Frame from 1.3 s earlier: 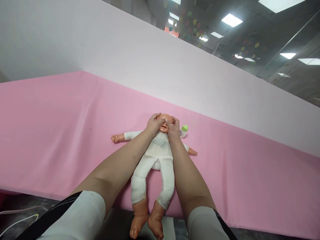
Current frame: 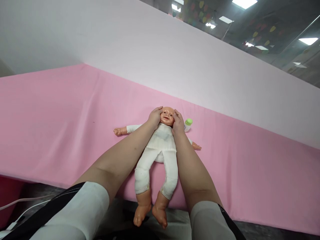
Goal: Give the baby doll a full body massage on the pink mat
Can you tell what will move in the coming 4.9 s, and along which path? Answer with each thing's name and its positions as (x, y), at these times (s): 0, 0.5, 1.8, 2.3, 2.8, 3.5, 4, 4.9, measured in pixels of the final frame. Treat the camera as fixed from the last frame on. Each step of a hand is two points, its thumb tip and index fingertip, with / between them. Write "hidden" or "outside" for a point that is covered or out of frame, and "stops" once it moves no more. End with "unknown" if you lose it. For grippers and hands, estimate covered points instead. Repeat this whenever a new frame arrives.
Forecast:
right hand: (174, 113)/(174, 110) (169, 113)/(175, 110) (173, 112)/(174, 110) (171, 113)/(174, 110) (174, 112)/(175, 110) (172, 112)/(175, 110) (167, 118)/(174, 108) (166, 117)/(174, 112)

